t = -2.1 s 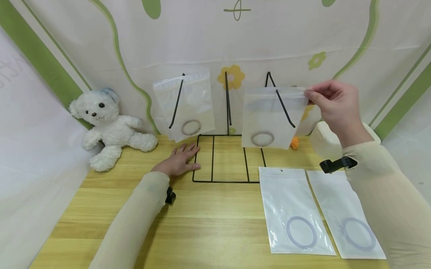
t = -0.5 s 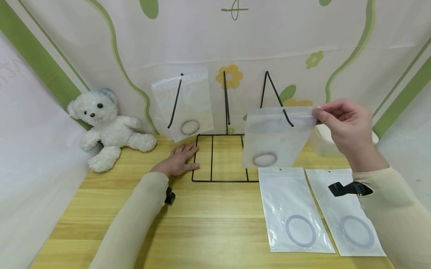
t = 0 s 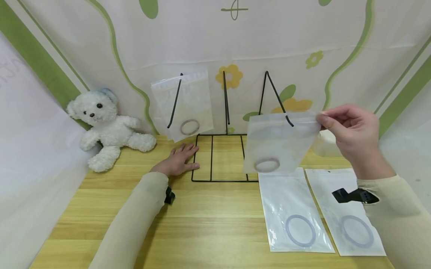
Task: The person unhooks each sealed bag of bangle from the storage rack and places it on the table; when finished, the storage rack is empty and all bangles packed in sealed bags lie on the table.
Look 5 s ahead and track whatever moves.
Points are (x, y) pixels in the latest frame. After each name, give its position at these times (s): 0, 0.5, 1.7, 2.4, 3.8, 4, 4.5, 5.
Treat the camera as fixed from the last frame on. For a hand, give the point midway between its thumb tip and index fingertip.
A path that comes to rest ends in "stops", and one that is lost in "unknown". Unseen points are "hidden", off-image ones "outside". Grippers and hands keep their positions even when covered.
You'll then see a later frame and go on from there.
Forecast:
sealed bag with reddish-brown bangle: (278, 144) (281, 150) (284, 160) (264, 174) (232, 186) (232, 192) (233, 200) (234, 203)
right hand: (324, 119) (328, 124) (335, 136) (314, 154) (259, 150) (255, 154) (252, 163) (251, 166)

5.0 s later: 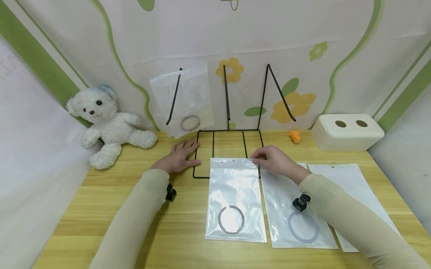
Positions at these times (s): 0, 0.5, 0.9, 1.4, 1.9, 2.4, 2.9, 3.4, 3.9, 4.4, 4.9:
right hand: (253, 162) (253, 166) (255, 161) (264, 143) (261, 142) unknown

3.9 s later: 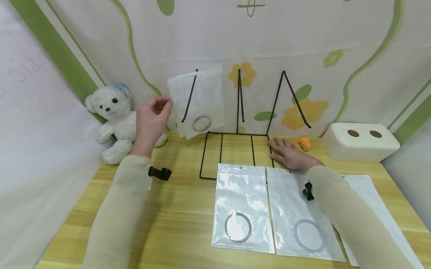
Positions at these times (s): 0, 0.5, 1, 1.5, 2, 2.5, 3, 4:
sealed bag with brown bangle: (197, 102) (197, 102) (197, 101) (197, 102) (197, 106) (194, 113) (191, 120) (190, 135)
left hand: (170, 100) (169, 92) (170, 88) (170, 87) (169, 88) (164, 94) (159, 100) (154, 113)

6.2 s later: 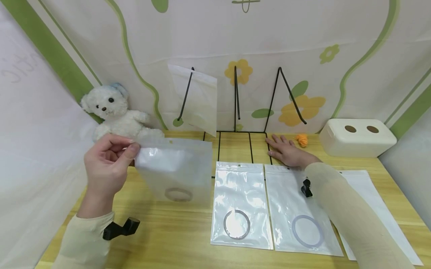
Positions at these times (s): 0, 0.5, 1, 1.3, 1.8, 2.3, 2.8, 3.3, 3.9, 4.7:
sealed bag with brown bangle: (176, 170) (179, 186) (183, 195) (184, 198) stops
left hand: (135, 146) (153, 152) (164, 160) (167, 165) (168, 166) (169, 166) (168, 165) (164, 138) (166, 98) (167, 71)

